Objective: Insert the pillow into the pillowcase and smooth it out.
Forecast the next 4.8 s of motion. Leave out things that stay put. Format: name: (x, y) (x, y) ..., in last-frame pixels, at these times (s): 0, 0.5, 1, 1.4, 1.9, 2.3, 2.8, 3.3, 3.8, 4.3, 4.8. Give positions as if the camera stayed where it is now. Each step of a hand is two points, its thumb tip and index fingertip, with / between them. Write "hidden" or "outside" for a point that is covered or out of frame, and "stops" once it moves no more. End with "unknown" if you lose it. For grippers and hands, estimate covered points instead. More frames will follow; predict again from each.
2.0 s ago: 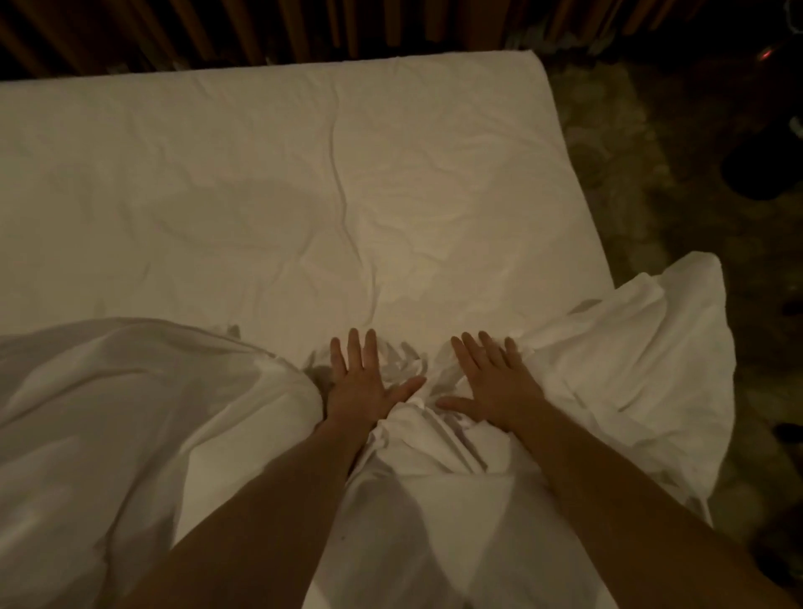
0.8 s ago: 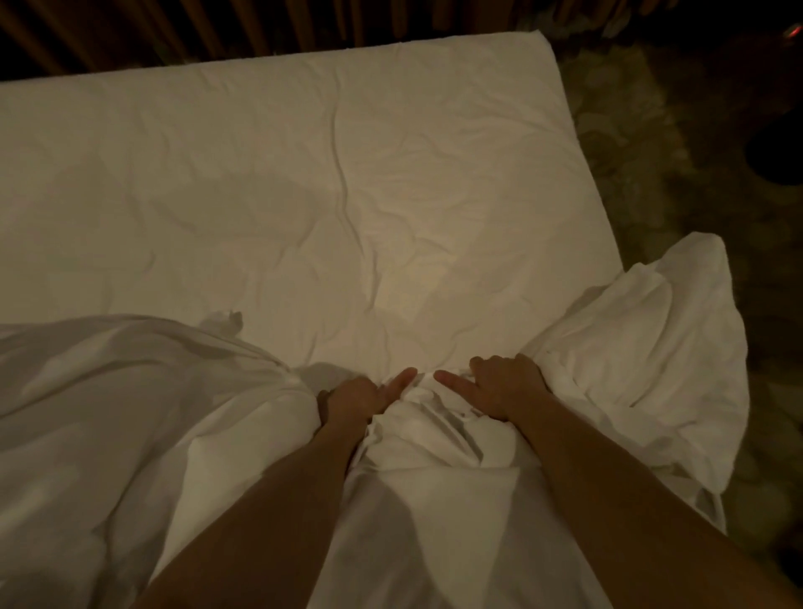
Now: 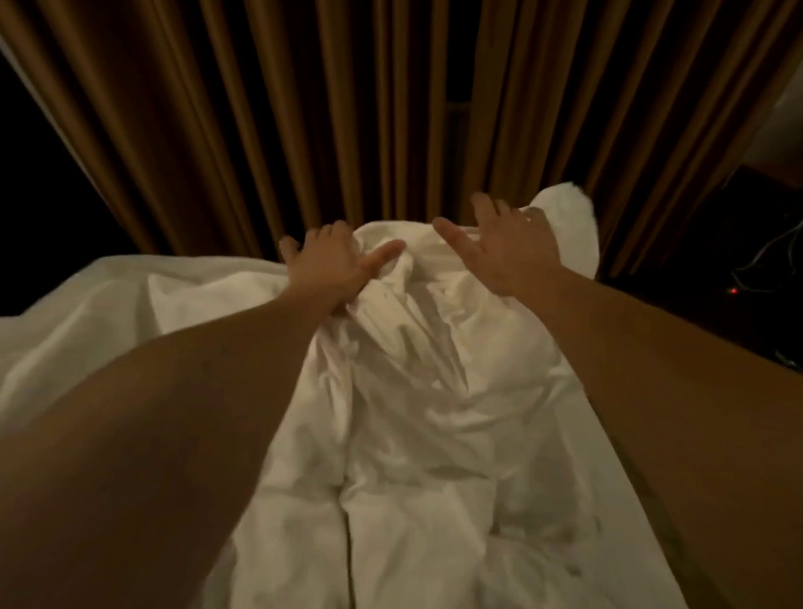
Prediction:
white duvet: (401, 439) (301, 505) (264, 499) (279, 521) (345, 574) (318, 541) (318, 541) (291, 494) (278, 549) (136, 602) outside
left hand: (398, 234)/(348, 249) (319, 439)/(284, 412) (341, 479)/(327, 460) (374, 508)/(352, 480) outside outside outside outside outside unknown
right hand: (443, 223)/(479, 209) (392, 444)/(423, 410) (355, 438)/(390, 429) (416, 471)/(455, 424) outside outside outside outside outside unknown

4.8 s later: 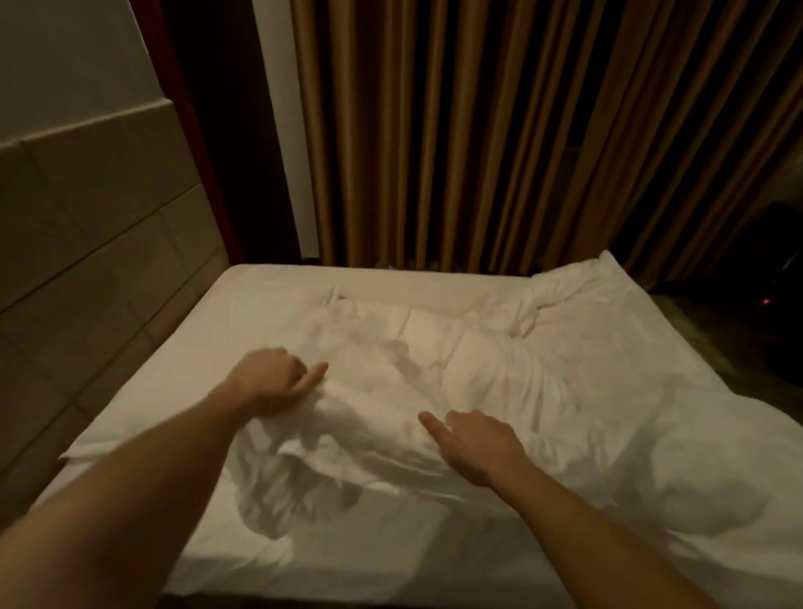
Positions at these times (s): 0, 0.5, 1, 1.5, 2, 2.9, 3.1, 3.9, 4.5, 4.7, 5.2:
white duvet: (502, 408) (491, 423) (491, 446) (491, 446) (474, 474) (483, 482) (474, 473) (495, 371) (475, 340) (409, 259) (468, 398)
left hand: (329, 366)/(291, 387) (301, 414)/(274, 450) (332, 296)/(322, 310) (401, 293)/(390, 301) (413, 332)/(397, 349) (412, 330)/(390, 340) (412, 326)/(389, 337) (411, 259)/(408, 270) (401, 180)/(400, 210) (374, 76)/(356, 100) (370, 238)/(351, 234)
right hand: (424, 415)/(444, 429) (401, 465)/(420, 483) (406, 301)/(422, 321) (421, 300)/(431, 303) (420, 326)/(423, 334) (429, 353)/(437, 352) (426, 341)/(436, 344) (458, 213)/(466, 225) (444, 193)/(455, 197) (421, 113)/(436, 107) (404, 244)/(406, 232)

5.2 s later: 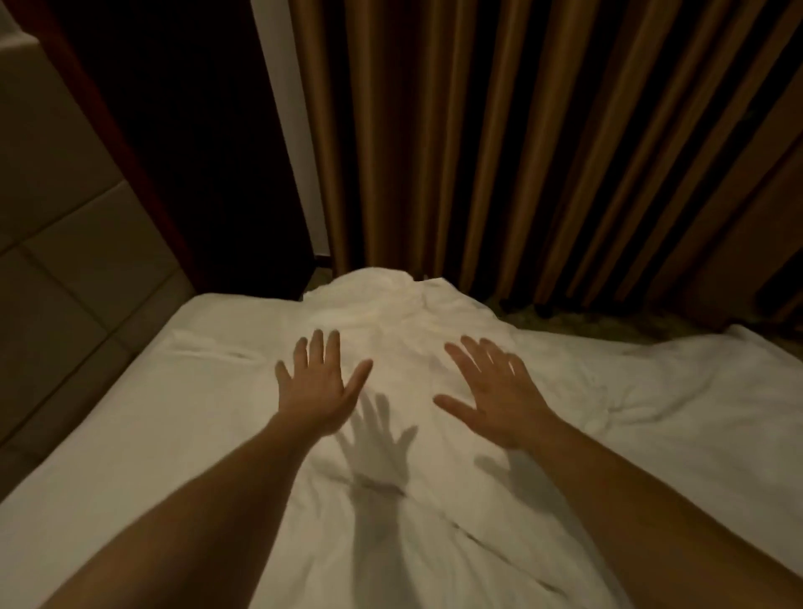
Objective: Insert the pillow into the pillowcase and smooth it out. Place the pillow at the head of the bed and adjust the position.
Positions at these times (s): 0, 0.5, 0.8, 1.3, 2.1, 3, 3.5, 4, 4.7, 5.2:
white duvet: (464, 465) (464, 465) (464, 465) (464, 465) outside outside outside hidden hidden hidden
left hand: (366, 360)/(331, 331) outside/(413, 597) outside unknown
right hand: (440, 396)/(448, 341) outside/(573, 590) outside unknown

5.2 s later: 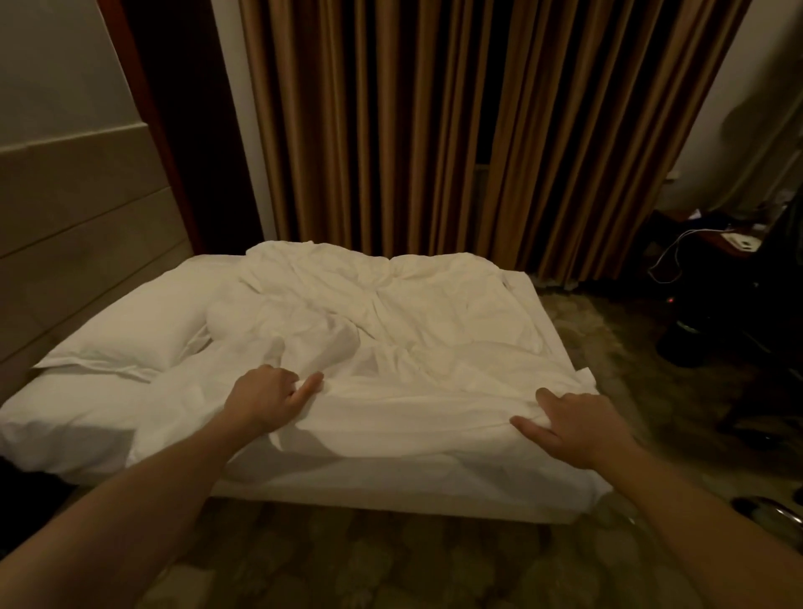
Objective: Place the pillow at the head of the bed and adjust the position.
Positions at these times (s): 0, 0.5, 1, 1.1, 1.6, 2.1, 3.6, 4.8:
white duvet: (376, 352) (362, 375) (363, 351) (367, 343) (395, 347) (407, 346) (407, 279) (363, 356)
left hand: (320, 378)/(282, 406) (260, 407)/(224, 435) (296, 354)/(257, 379) (308, 343)/(268, 367) (332, 306)/(296, 333) (344, 292)/(308, 323) (367, 248)/(346, 271) (207, 293)/(192, 313)
right hand: (524, 416)/(534, 396) (488, 474)/(512, 432) (504, 411)/(528, 420) (511, 400)/(524, 406) (501, 440)/(502, 425) (508, 450)/(532, 445) (508, 240)/(525, 268) (307, 272)/(323, 276)

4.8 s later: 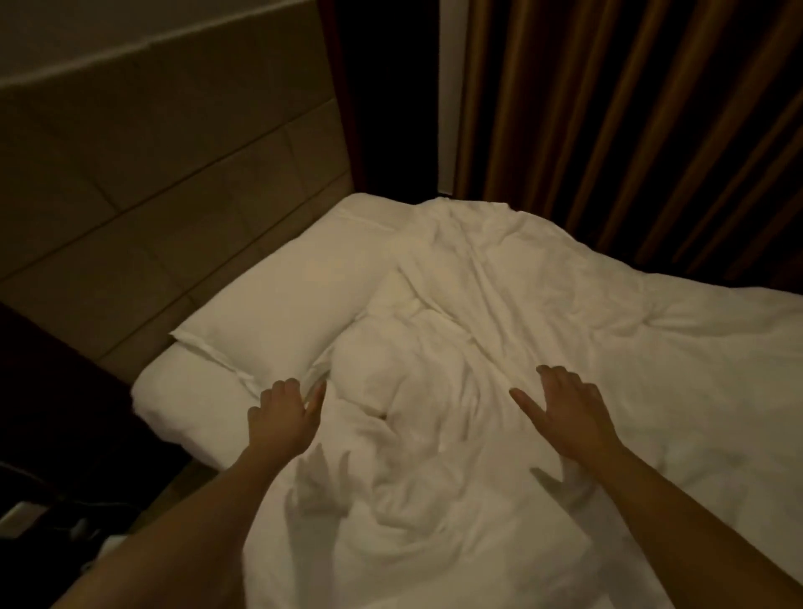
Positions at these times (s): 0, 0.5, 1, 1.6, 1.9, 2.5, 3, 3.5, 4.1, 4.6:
white duvet: (540, 402) (540, 402) (428, 326) (424, 309) (394, 284) (382, 303) (364, 327) (326, 271) (305, 282) (344, 276)
left hand: (322, 381)/(298, 394) (283, 368)/(270, 382) (313, 343)/(308, 361) (331, 381)/(337, 414) (299, 281)/(295, 308) (244, 313)/(267, 351) (283, 313)/(286, 333) (250, 248)/(254, 281) (189, 283)/(210, 310) (258, 229)/(262, 249)
right hand: (515, 386)/(540, 374) (344, 358)/(375, 337) (315, 341)/(326, 329) (331, 359)/(362, 355) (348, 255)/(379, 265) (307, 277)/(338, 302) (293, 312)/(325, 316) (257, 248)/(289, 248) (214, 256)/(226, 259) (298, 224)/(308, 228)

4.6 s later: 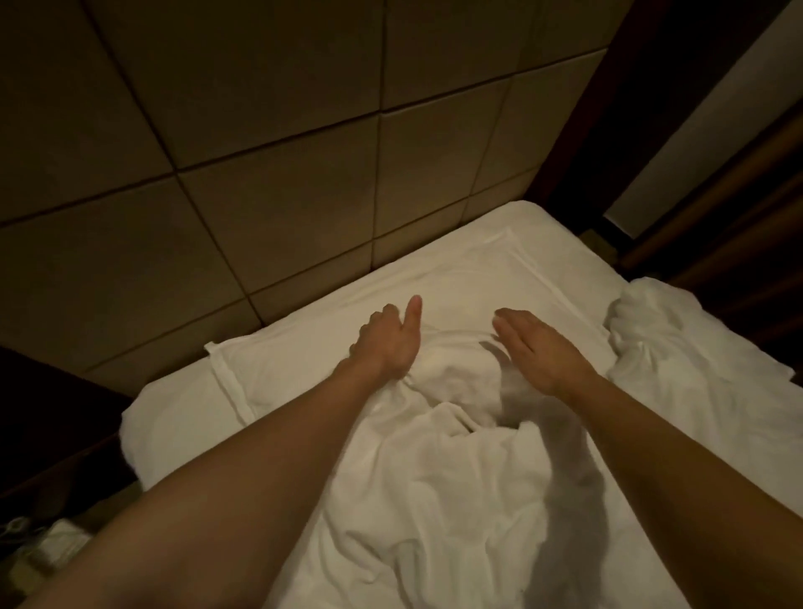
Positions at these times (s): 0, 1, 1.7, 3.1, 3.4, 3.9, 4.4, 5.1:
white duvet: (552, 502) (549, 490) (492, 304) outside outside outside outside hidden
left hand: (417, 297)/(397, 312) (429, 343)/(397, 353) (348, 143)/(324, 190) outside outside outside outside unknown
right hand: (495, 324)/(496, 316) (479, 366)/(493, 367) (448, 49)/(482, 48) outside outside outside outside unknown

